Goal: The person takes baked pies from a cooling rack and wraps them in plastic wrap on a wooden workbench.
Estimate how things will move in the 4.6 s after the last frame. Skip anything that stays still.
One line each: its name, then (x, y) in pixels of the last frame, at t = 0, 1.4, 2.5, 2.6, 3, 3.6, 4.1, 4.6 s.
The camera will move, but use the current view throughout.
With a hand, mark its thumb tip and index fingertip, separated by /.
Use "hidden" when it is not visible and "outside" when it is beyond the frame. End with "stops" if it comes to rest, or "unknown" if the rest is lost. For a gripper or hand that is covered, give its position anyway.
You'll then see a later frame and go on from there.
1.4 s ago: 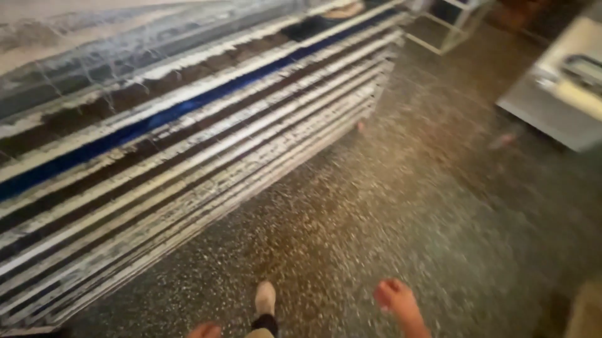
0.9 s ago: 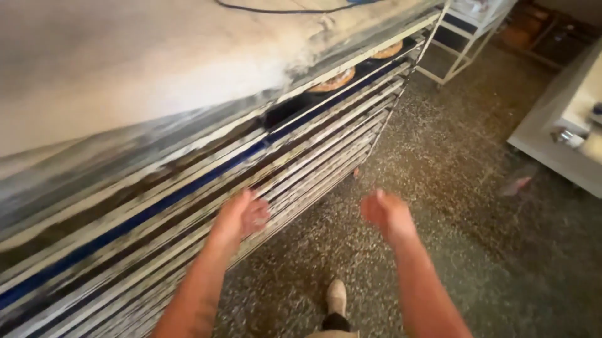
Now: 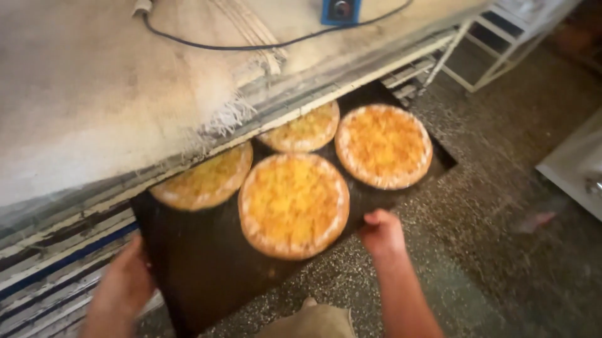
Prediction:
black baking tray with four pies: (282, 202) (185, 245) hidden hidden hidden hidden hidden hidden
foil pie pan: hidden hidden (597, 174) (597, 174) (596, 177) outside (533, 50) (543, 46)
left hand: (146, 239)/(168, 237) outside (439, 198)/(434, 179) (519, 194)/(519, 169) (590, 165)/(556, 157) outside (551, 83)/(553, 75) (534, 59)/(516, 40)
right hand: (371, 219)/(367, 199) (273, 229)/(277, 219) outside/(601, 226) outside outside outside outside (576, 97)/(573, 96)

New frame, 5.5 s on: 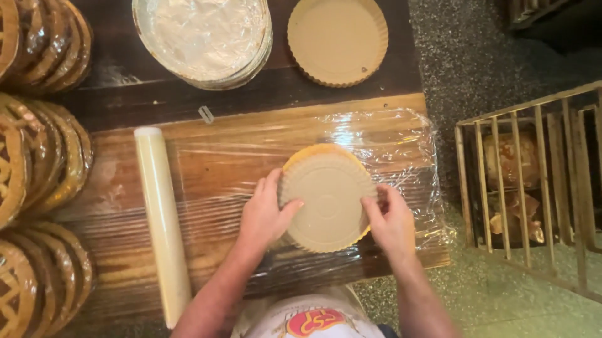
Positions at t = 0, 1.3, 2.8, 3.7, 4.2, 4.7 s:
roll of plastic wrap: (163, 227) (138, 239) (124, 235) (128, 234) (98, 179) (98, 179)
razor blade: (206, 115) hidden (185, 179) (168, 116) stops
left hand: (301, 201)/(279, 165) (151, 228)/(116, 194) (141, 225)/(114, 193) (153, 236)/(118, 193) (152, 198)/(155, 168) (160, 172)/(171, 144)
right hand: (364, 195)/(374, 186) (219, 123)/(210, 103) (190, 186)/(203, 190) (180, 142)/(181, 131) (181, 158)/(177, 141) (125, 275)/(135, 248)

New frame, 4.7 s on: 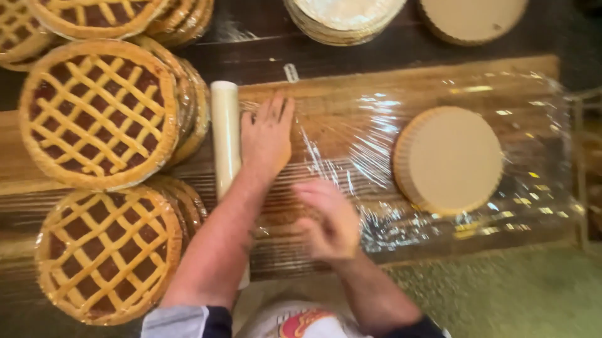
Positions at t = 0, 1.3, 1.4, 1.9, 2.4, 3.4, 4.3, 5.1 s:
sheet of plastic wrap: (433, 160) (463, 162) (449, 166) (443, 165) (440, 164) (451, 161) (412, 161) (411, 175)
left hand: (279, 130)/(291, 102) (459, 94)/(453, 86) (453, 103)/(445, 91) (461, 96)/(451, 88) (445, 75)/(441, 69) (569, 70)/(595, 70) (493, 86)/(472, 82) (469, 172)/(487, 133)
right hand: (299, 218)/(301, 193) (485, 238)/(492, 235) (474, 232)/(475, 224) (471, 237)/(469, 224) (472, 240)/(470, 225) (593, 228)/(598, 223) (460, 227)/(456, 223) (475, 108)/(476, 107)

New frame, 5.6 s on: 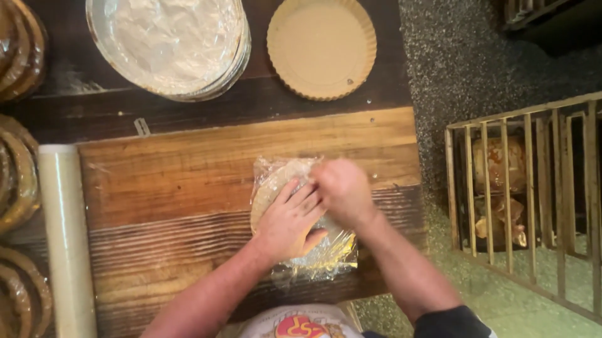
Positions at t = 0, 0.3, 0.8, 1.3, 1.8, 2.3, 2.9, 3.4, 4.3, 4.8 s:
left hand: (327, 229)/(330, 199) (305, 175)/(308, 170) (324, 159)/(317, 154) (276, 167)/(271, 154) (295, 165)/(305, 154) (280, 206)/(282, 182) (329, 257)/(337, 205) (325, 261)/(335, 203) (297, 243)/(298, 234) (293, 206)/(270, 184)
right hand: (315, 177)/(311, 173) (300, 202)/(305, 182) (299, 202)/(307, 179) (298, 200)/(300, 175) (295, 200)/(297, 176) (281, 202)/(287, 165) (347, 262)/(349, 263) (340, 266)/(341, 280) (289, 245)/(291, 243) (287, 235)/(319, 197)

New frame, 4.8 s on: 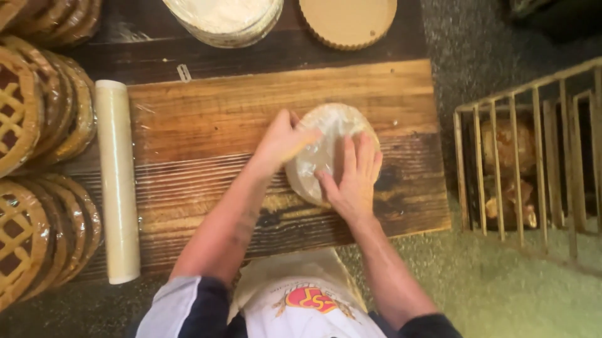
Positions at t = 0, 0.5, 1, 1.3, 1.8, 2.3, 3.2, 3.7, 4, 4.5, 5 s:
lattice jam pie: (332, 155) (258, 246) outside outside outside outside hidden hidden hidden hidden hidden
roll of plastic wrap: (118, 181) (118, 181) (118, 181) (118, 181) (118, 181) (118, 181) (134, 191) (180, 182) (284, 164) (390, 142) (402, 131)
sheet of plastic wrap: (332, 155) (241, 269) hidden outside outside outside hidden hidden hidden hidden hidden
left hand: (325, 140)/(302, 127) (221, 197)/(241, 165) outside outside outside outside (150, 262)/(141, 265) (266, 242)/(266, 246) (350, 223)/(353, 236) (442, 207)/(450, 220) (440, 174)/(426, 157)
right hand: (317, 174)/(348, 136) (209, 127)/(184, 117) (120, 125)/(112, 125) (176, 154)/(184, 125) (173, 159)/(191, 126) (160, 141)/(160, 121) (168, 118)/(143, 88) (232, 100)/(245, 97) (341, 87)/(340, 87) (419, 75)/(416, 72) (426, 83)/(425, 81)

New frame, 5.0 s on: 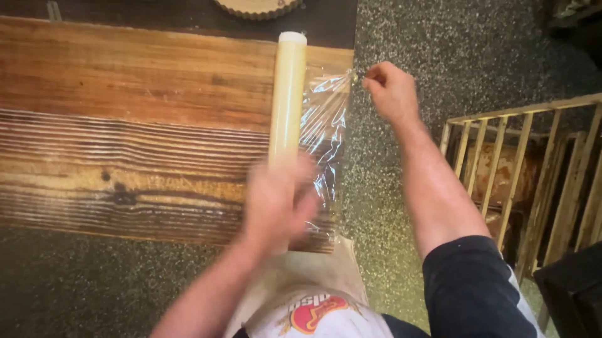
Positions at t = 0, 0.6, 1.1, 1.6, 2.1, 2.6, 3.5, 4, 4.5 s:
roll of plastic wrap: (286, 136) (287, 144) (89, 143) (22, 134) (4, 134) (27, 127) (35, 126) (59, 133) (59, 133)
left hand: (322, 198)/(307, 174) (317, 167)/(317, 122) (39, 164)/(8, 146) (25, 152)/outside (27, 146)/outside (34, 144)/outside (32, 141)/(3, 118) outside outside
right hand: (365, 82)/(365, 81) (365, 71)/(357, 52) (358, 75)/(356, 60) (355, 72)/(359, 59) (392, 77)/(374, 56) (400, 79)/(376, 54) (339, 131)/(365, 107) outside outside

